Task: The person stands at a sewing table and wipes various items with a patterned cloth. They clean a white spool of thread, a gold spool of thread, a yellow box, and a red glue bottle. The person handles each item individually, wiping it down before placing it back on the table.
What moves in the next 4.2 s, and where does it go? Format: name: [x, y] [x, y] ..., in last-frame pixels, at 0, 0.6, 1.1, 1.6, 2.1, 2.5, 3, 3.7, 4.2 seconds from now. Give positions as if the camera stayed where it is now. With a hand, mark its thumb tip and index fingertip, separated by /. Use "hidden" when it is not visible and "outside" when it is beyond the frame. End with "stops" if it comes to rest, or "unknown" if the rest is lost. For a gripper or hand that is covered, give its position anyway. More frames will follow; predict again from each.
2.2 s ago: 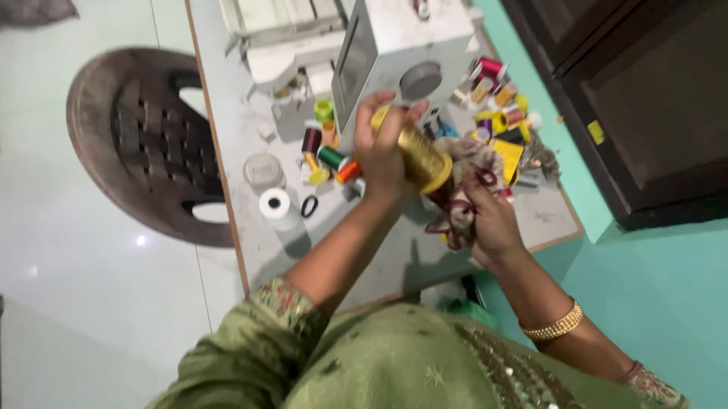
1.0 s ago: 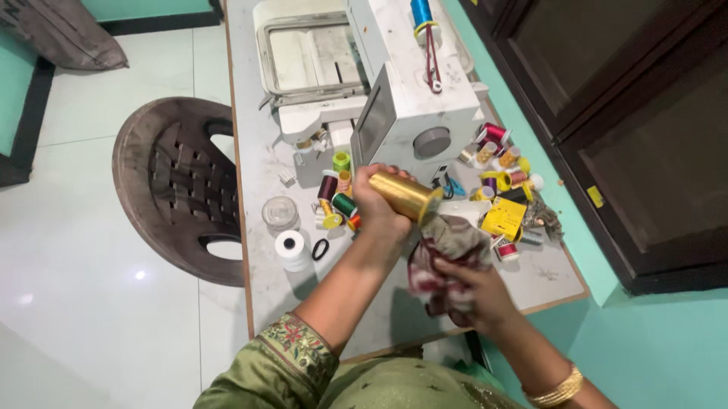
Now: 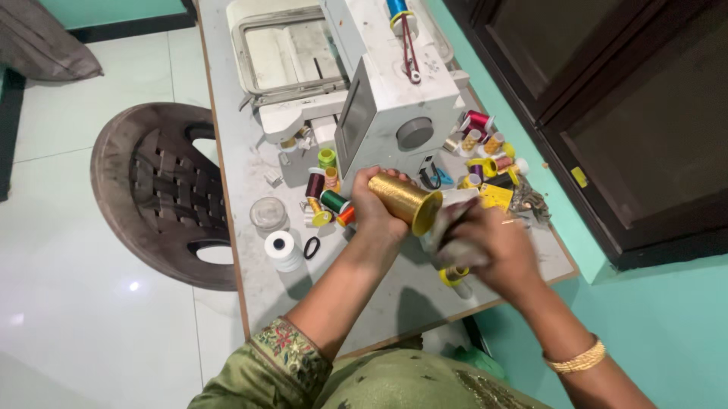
large gold thread spool: [404, 201] [422, 210] [411, 204] [409, 200] [463, 174] [526, 188] [537, 191] [485, 222] [515, 179]
maroon and cream patterned cloth: [457, 233] [503, 214] [481, 251] [372, 263] stops
left hand: [377, 167]/[387, 176] [401, 164]/[409, 164] [388, 164]/[393, 167] [379, 158]/[386, 163] [437, 196]/[445, 202] [360, 163]/[357, 163] [301, 136]/[307, 158] [491, 261]/[483, 220] [362, 177]/[370, 178]
right hand: [461, 252]/[452, 230] [500, 223]/[492, 211] [480, 234]/[477, 226] [437, 238]/[436, 195] [465, 215]/[483, 171] [575, 172]/[555, 163] [578, 174]/[567, 172] [485, 221]/[485, 187] [551, 162]/[559, 137]

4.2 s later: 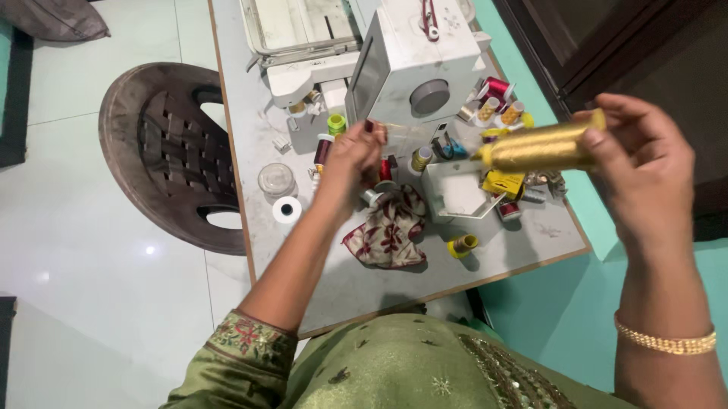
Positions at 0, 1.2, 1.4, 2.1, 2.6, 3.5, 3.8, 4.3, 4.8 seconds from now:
large gold thread spool: [544, 148] [528, 127] [502, 179] [511, 174] [472, 197] [456, 242] [437, 247] [398, 240] [326, 254]
left hand: [375, 143]/[383, 144] [502, 167]/[489, 166] [507, 144]/[509, 131] [461, 177]/[463, 188] [443, 214]/[440, 210] [429, 247]/[444, 219] [429, 238]/[436, 215] [401, 244]/[390, 210] [334, 263]/[321, 238]
right hand: [587, 128]/[598, 101] [544, 149]/[580, 118] [538, 174]/[539, 143] [562, 172]/[540, 157] [500, 193]/[508, 187] [463, 222]/[453, 228] [465, 222]/[442, 226] [421, 226]/[397, 238] [435, 237]/[426, 229]

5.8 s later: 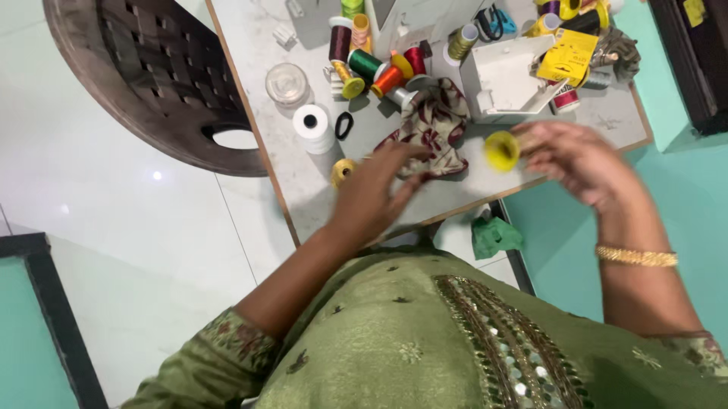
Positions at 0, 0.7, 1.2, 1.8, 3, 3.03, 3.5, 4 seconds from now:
maroon and cream patterned cloth: [432, 131] [443, 117] [481, 137] [487, 125] [547, 140] [548, 143] [560, 128] [526, 152]
small yellow spool with brown thread: [502, 150] [398, 157] [418, 114] [464, 101] hidden hidden [562, 125] [546, 126]
left hand: [425, 181]/[426, 154] [395, 152]/[409, 159] [401, 102]/[419, 113] [467, 106]/[480, 115] [541, 162]/[546, 132] [542, 161]/[545, 133] [537, 154]/[528, 111] [493, 149]/[504, 132]
right hand: [537, 140]/[523, 134] [429, 172]/[433, 137] [514, 135]/[516, 118] [509, 157]/[512, 116] [568, 163]/[562, 115] [565, 161]/[558, 116] [589, 140]/[561, 104] [553, 158]/[529, 138]

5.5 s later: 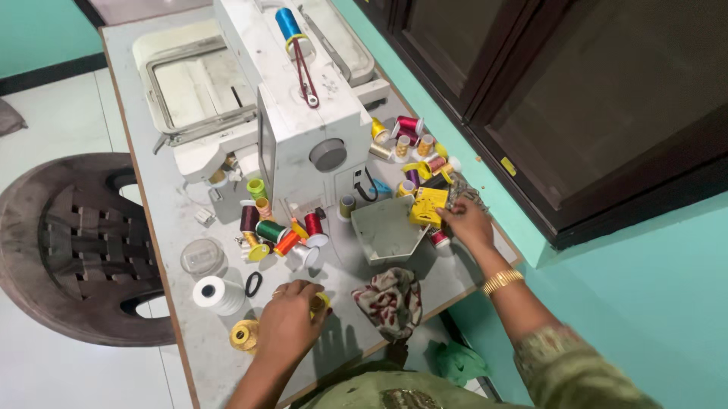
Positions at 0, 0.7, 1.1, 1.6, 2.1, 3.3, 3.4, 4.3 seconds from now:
maroon and cream patterned cloth: [389, 302] [389, 302] [389, 302] [382, 295] [274, 301] [398, 228] [393, 228] [372, 229]
small yellow spool with brown thread: [320, 303] hidden hidden hidden hidden [282, 317] stops
flat yellow box: [429, 207] [391, 215] [320, 263] [289, 284] [306, 257] [367, 277] [367, 279] [359, 282]
left hand: [323, 311]/[321, 289] [348, 281]/[349, 264] [302, 281]/[314, 285] [260, 294]/[275, 285] [270, 302]/[281, 287] [349, 282]/[362, 271] [354, 278]/[366, 267] [352, 278]/[361, 265]
right hand: [438, 211]/[456, 203] [404, 220]/[404, 218] [357, 256]/[355, 254] [371, 286]/[364, 268] [238, 346]/[235, 303] [388, 257]/[384, 236] [383, 274]/[376, 259] [375, 265]/[361, 246]

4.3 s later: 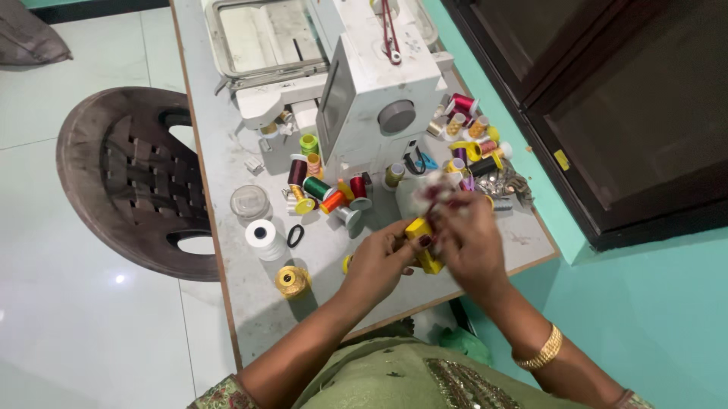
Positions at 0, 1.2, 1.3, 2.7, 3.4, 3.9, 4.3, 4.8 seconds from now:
maroon and cream patterned cloth: [437, 199] [408, 196] [408, 195] [453, 258] [461, 235] [422, 217] [418, 229] [466, 216]
flat yellow box: [423, 245] [402, 249] [406, 250] [410, 231] [409, 232] [417, 257] [443, 279] [456, 243]
left hand: [424, 239]/[429, 230] [406, 243]/[408, 228] [409, 243]/[409, 229] [379, 195]/[382, 186] [403, 209]/[391, 197] [428, 259]/[427, 248] [430, 262]/[424, 252] [429, 233]/[431, 221]
right hand: [448, 230]/[438, 209] [426, 219]/[421, 200] [424, 224]/[419, 206] [453, 225]/[441, 215] [440, 238]/[441, 232] [437, 239]/[432, 242] [456, 227]/[443, 220] [517, 215]/[456, 207]

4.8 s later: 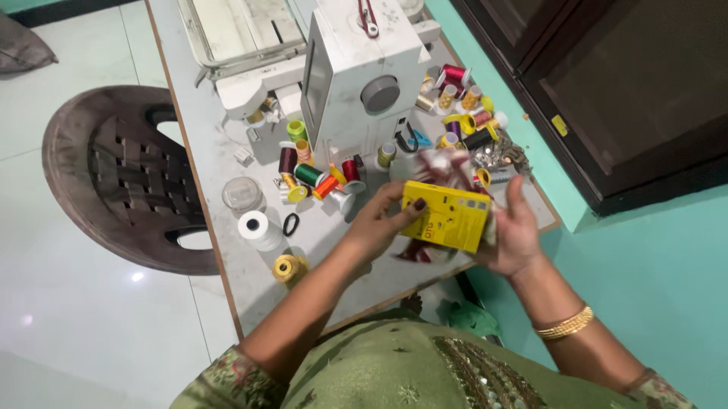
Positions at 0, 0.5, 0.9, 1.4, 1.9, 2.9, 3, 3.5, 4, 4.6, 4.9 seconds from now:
maroon and cream patterned cloth: [449, 187] [470, 246] [428, 223] [480, 238] [533, 213] [472, 243] [472, 243] [472, 243] [454, 236] [346, 204] [360, 225]
flat yellow box: [445, 216] [428, 238] [418, 249] [386, 266] [369, 259] [362, 277] stops
white glue bottle with red nozzle: [472, 179] [472, 179] [472, 179] [472, 179] [472, 179] [487, 180] [500, 183] [429, 202] [396, 205] [379, 196] [376, 205]
left hand: [418, 208]/[420, 196] [416, 226]/[411, 217] [417, 224]/[420, 214] [373, 264]/[378, 266] [362, 265]/[332, 257] [392, 245]/[398, 238] [399, 241]/[405, 236] [444, 220]/[446, 214] [404, 225]/[402, 211] [362, 233]/[367, 219] [359, 244]/[368, 221]
right hand: [505, 181]/[443, 179] [449, 229]/[442, 218] [427, 236]/[431, 205] [483, 226]/[480, 222] [530, 214]/[526, 200] [486, 195]/[487, 196] [499, 199]/[495, 200] [448, 233]/[438, 219] [461, 239]/[459, 223] [370, 237]/[355, 189] [384, 248]/[371, 215]

